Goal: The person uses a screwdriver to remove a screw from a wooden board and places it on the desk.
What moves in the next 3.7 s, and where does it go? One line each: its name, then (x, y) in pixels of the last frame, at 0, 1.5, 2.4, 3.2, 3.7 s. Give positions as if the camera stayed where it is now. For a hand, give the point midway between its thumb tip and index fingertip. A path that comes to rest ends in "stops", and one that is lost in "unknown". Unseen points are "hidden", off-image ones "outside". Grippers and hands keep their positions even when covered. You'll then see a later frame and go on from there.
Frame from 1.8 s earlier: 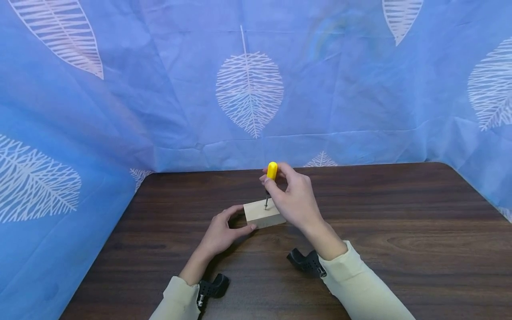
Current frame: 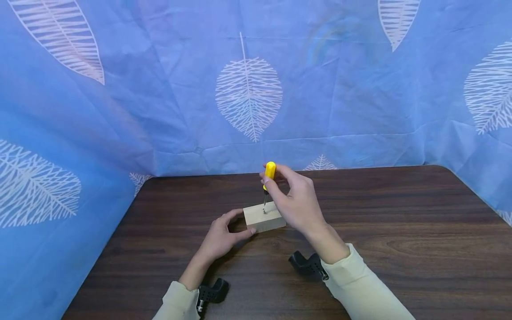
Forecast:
yellow-handled screwdriver: (268, 184) (377, 238) stops
small metal screw: (265, 212) (264, 212) (264, 212) (282, 204) (325, 223)
right hand: (269, 173) (377, 224) (293, 210) (289, 203) (332, 224)

